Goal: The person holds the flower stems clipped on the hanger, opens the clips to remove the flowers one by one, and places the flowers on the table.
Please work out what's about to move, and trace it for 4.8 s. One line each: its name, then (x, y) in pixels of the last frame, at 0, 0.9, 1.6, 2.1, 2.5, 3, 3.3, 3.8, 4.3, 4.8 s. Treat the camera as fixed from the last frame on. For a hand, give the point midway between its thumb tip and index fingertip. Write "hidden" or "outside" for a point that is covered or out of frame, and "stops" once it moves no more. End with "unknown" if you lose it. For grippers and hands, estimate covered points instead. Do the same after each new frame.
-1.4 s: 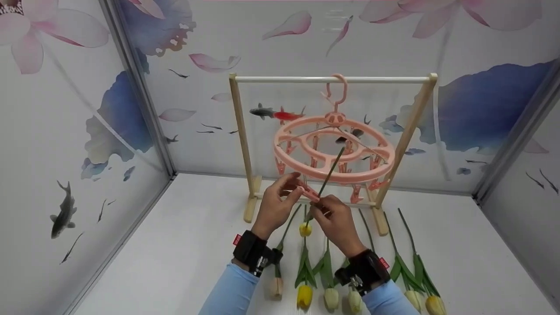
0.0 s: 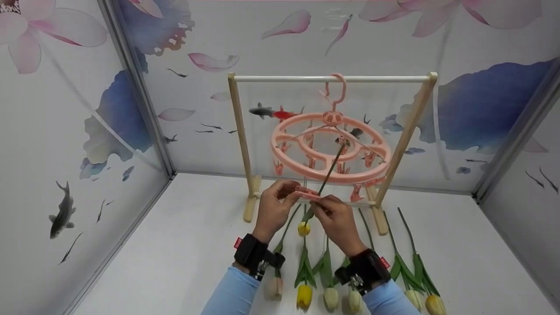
yellow tulip with green stem: (319, 193) (320, 193) (320, 194) (324, 195) (330, 198) (342, 205) (349, 208) (357, 213) (353, 219) (341, 223)
left hand: (306, 189) (304, 191) (301, 190) (300, 182) (297, 177) (292, 170) (290, 169) (290, 173) (289, 180) (283, 196)
right hand: (314, 205) (315, 207) (314, 207) (317, 210) (321, 212) (333, 214) (341, 216) (349, 217) (346, 222) (338, 225)

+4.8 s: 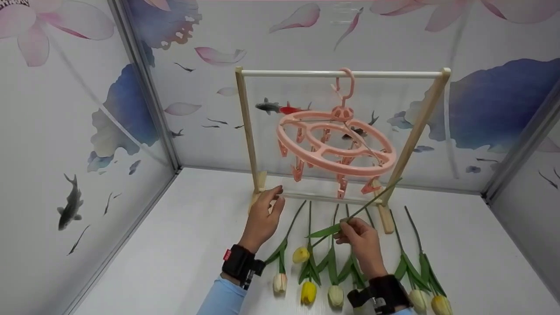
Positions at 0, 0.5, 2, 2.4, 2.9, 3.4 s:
yellow tulip with green stem: (347, 221) (333, 224) (290, 225) (281, 228) (273, 232) (271, 240)
left hand: (288, 193) (276, 207) (262, 219) stops
right hand: (344, 223) (335, 225) (293, 223) (284, 228) (277, 235) (276, 241)

